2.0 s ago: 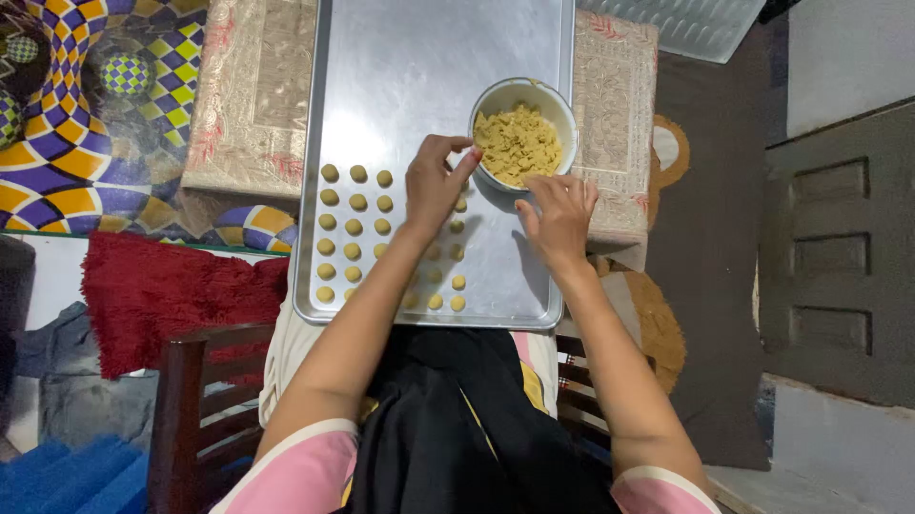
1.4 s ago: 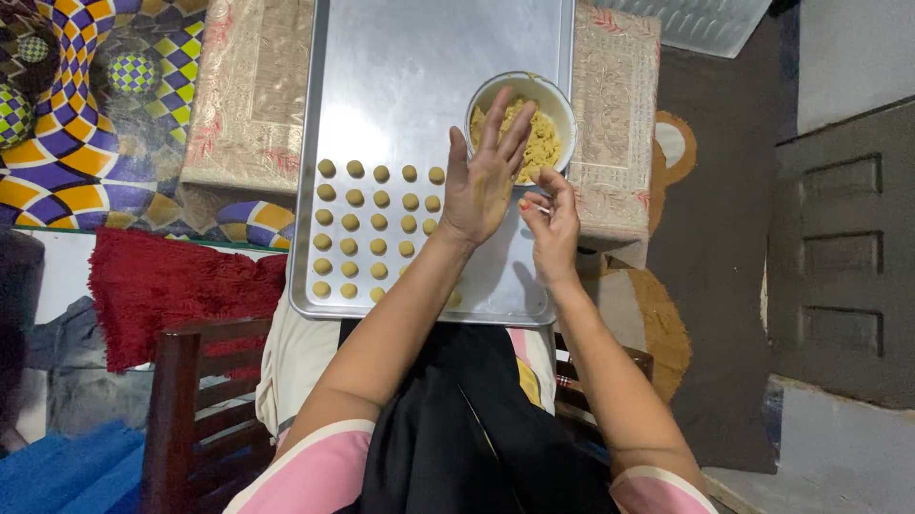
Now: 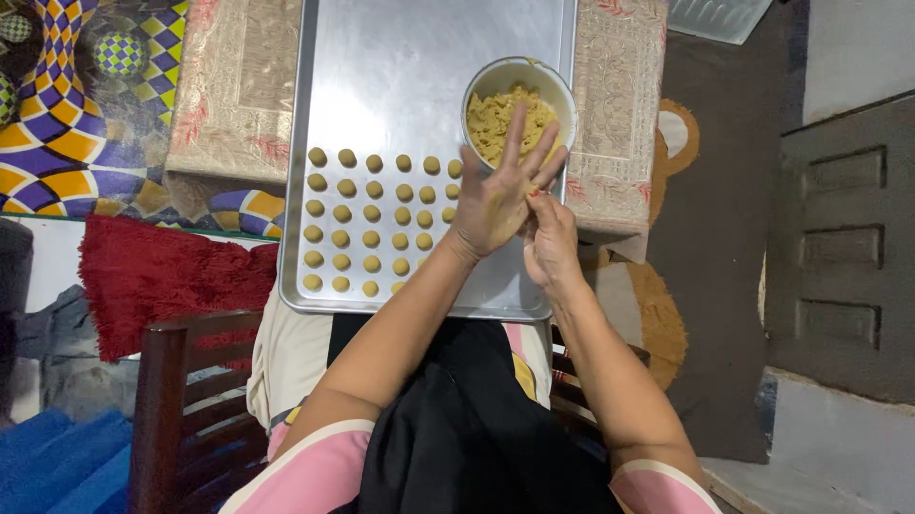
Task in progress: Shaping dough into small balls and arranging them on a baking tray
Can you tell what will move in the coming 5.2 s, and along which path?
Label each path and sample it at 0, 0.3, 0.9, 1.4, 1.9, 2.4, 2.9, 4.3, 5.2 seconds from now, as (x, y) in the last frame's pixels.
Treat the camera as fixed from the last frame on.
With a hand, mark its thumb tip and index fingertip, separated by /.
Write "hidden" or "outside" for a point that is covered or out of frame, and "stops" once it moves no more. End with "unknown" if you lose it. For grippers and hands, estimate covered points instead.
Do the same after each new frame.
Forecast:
left hand: (451, 147)/(528, 101) (446, 139)/(522, 100) (459, 160)/(529, 110) (487, 186)/(521, 110) (465, 168)/(516, 112) (427, 152)/(515, 110) (416, 150)/(512, 111) (396, 137)/(467, 102) (425, 101)/(505, 66)
right hand: (530, 199)/(525, 207) (513, 211)/(514, 197) (488, 219)/(507, 186) (494, 206)/(497, 183) (504, 197)/(508, 180) (514, 210)/(514, 210) (522, 203)/(526, 214) (543, 187)/(543, 180) (497, 170)/(503, 143)

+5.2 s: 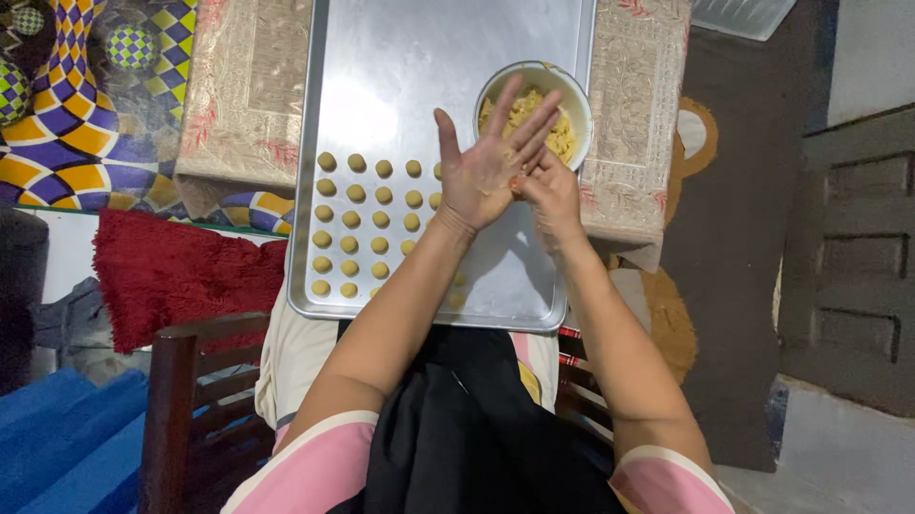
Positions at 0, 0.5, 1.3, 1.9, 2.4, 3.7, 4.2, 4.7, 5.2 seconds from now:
left hand: (436, 114)/(519, 77) (471, 129)/(549, 93) (455, 94)/(538, 79) (473, 101)/(547, 85) (492, 117)/(549, 92) (457, 110)/(516, 98) (433, 121)/(497, 94) (430, 109)/(490, 80) (481, 108)/(515, 82)
right hand: (508, 180)/(515, 152) (529, 169)/(541, 159) (526, 178)/(538, 154) (508, 185)/(535, 143) (514, 170)/(543, 135) (497, 193)/(517, 147) (548, 167)/(572, 135) (544, 155)/(545, 160) (556, 161)/(547, 167)

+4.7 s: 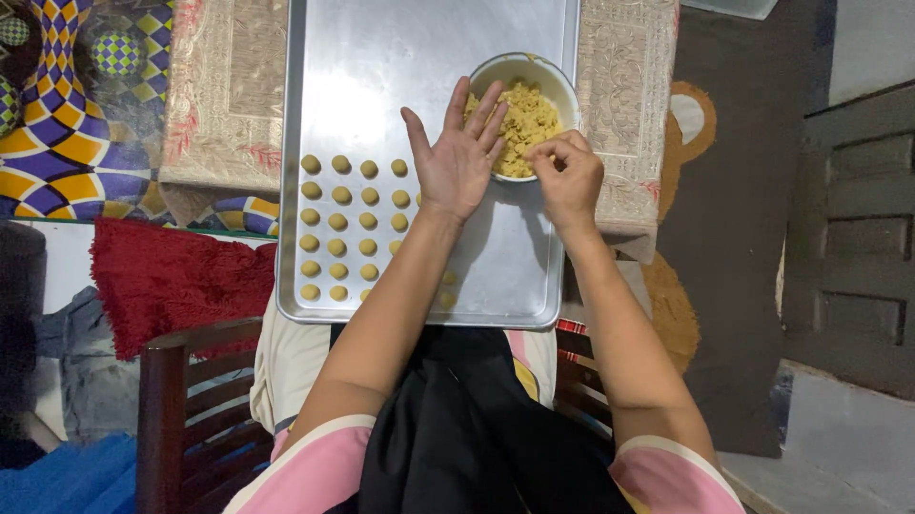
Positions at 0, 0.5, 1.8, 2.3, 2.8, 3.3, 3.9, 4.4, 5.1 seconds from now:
left hand: (407, 110)/(468, 77) (457, 107)/(494, 78) (568, 238)/(576, 183) (562, 218)/(565, 194) (566, 189)/(506, 122) (569, 180)/(501, 117) (573, 193)/(576, 163) (557, 188)/(550, 183) (553, 179)/(545, 169)
right hand: (528, 151)/(529, 157) (541, 157)/(532, 164) (649, 128)/(558, 87) (648, 129)/(560, 90) (629, 134)/(540, 89) (625, 131)/(538, 89) (619, 128)/(537, 101) (627, 130)/(534, 104) (621, 131)/(527, 112)

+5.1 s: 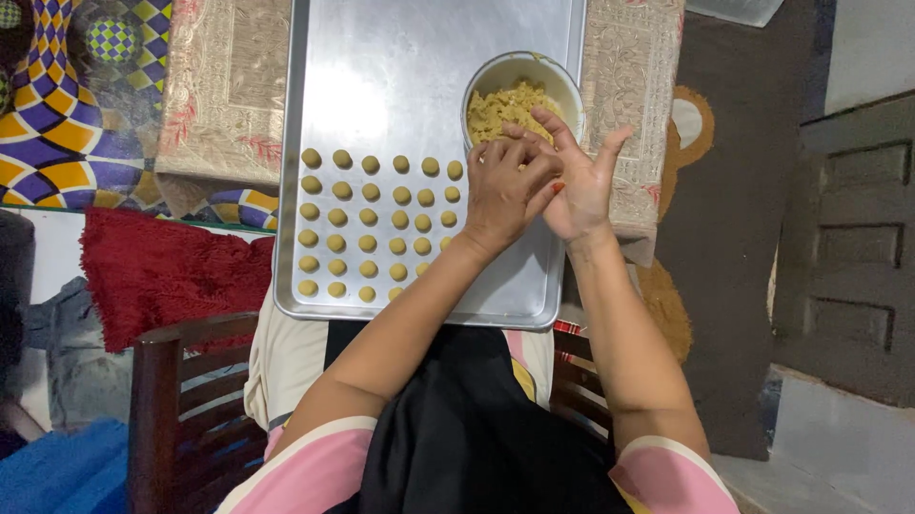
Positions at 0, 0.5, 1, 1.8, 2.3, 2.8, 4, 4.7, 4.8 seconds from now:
left hand: (562, 181)/(553, 171) (565, 187)/(576, 170) (523, 170)/(514, 163) (523, 138)/(522, 151) (487, 176)/(484, 160) stops
right hand: (632, 135)/(537, 113) (633, 135)/(535, 110) (632, 124)/(551, 105) (519, 153)/(524, 147) (490, 211)/(493, 211) (496, 209)/(496, 216) (492, 271)/(495, 263) (533, 171)/(546, 143) (525, 174)/(537, 150)

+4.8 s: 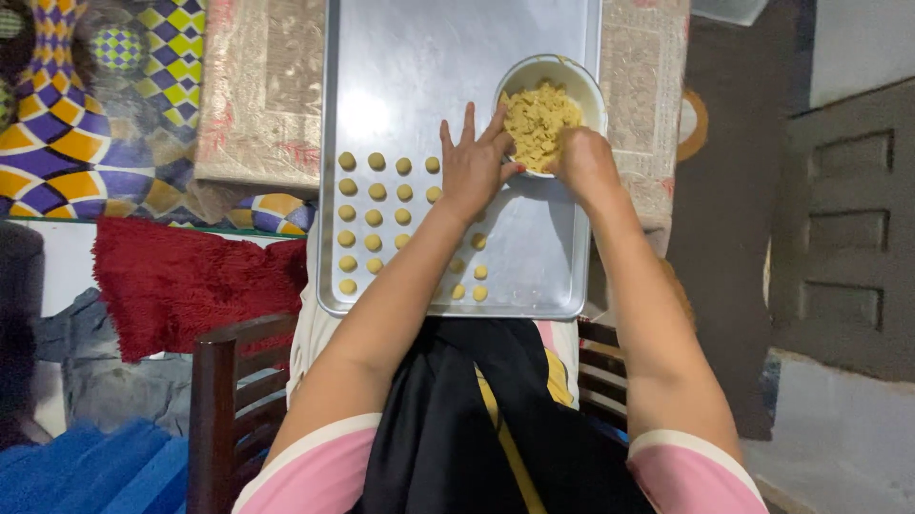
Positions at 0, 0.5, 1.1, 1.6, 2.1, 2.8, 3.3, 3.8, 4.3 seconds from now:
white bowl: (550, 116) (550, 116) (550, 117) (548, 123) (554, 123) (545, 132) stops
mass of yellow dough: (542, 127) (542, 127) (532, 132) (535, 135) (534, 138) (531, 148) (534, 137) (527, 148) (528, 146)
left hand: (520, 167)/(507, 155) (520, 167)/(506, 157) (528, 174)/(500, 84) (499, 100)/(509, 77) (504, 96)/(514, 71) (505, 101)/(516, 71) stops
right hand: (550, 168)/(561, 145) (559, 125)/(556, 116) (539, 134)/(536, 112) (499, 127)/(507, 97) (531, 140)/(520, 128) (554, 142)/(540, 125) (532, 150)/(519, 142) (511, 128)/(522, 109) (515, 133)/(548, 119)

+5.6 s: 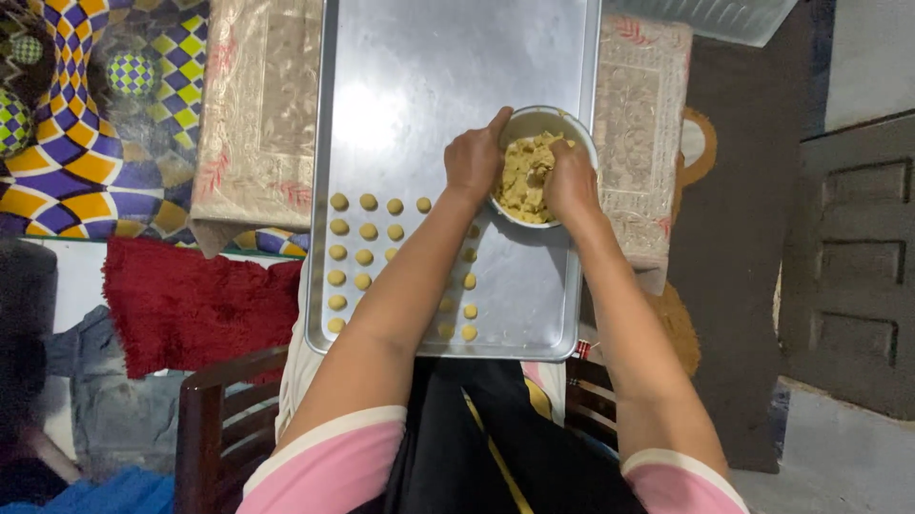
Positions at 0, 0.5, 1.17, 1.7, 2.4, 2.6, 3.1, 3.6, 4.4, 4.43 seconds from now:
mass of yellow dough: (529, 178) (526, 176) (524, 180) (523, 178) (523, 173) (526, 179) (523, 208) (527, 196) (534, 193) (534, 193)
right hand: (552, 168)/(549, 143) (533, 186)/(535, 180) (535, 175)/(534, 152) (546, 181)/(538, 163) (526, 189)/(521, 179) (530, 186)/(537, 140) (492, 185)/(489, 176) (531, 208)/(518, 197) (559, 158)/(557, 132) (563, 159)/(562, 136)

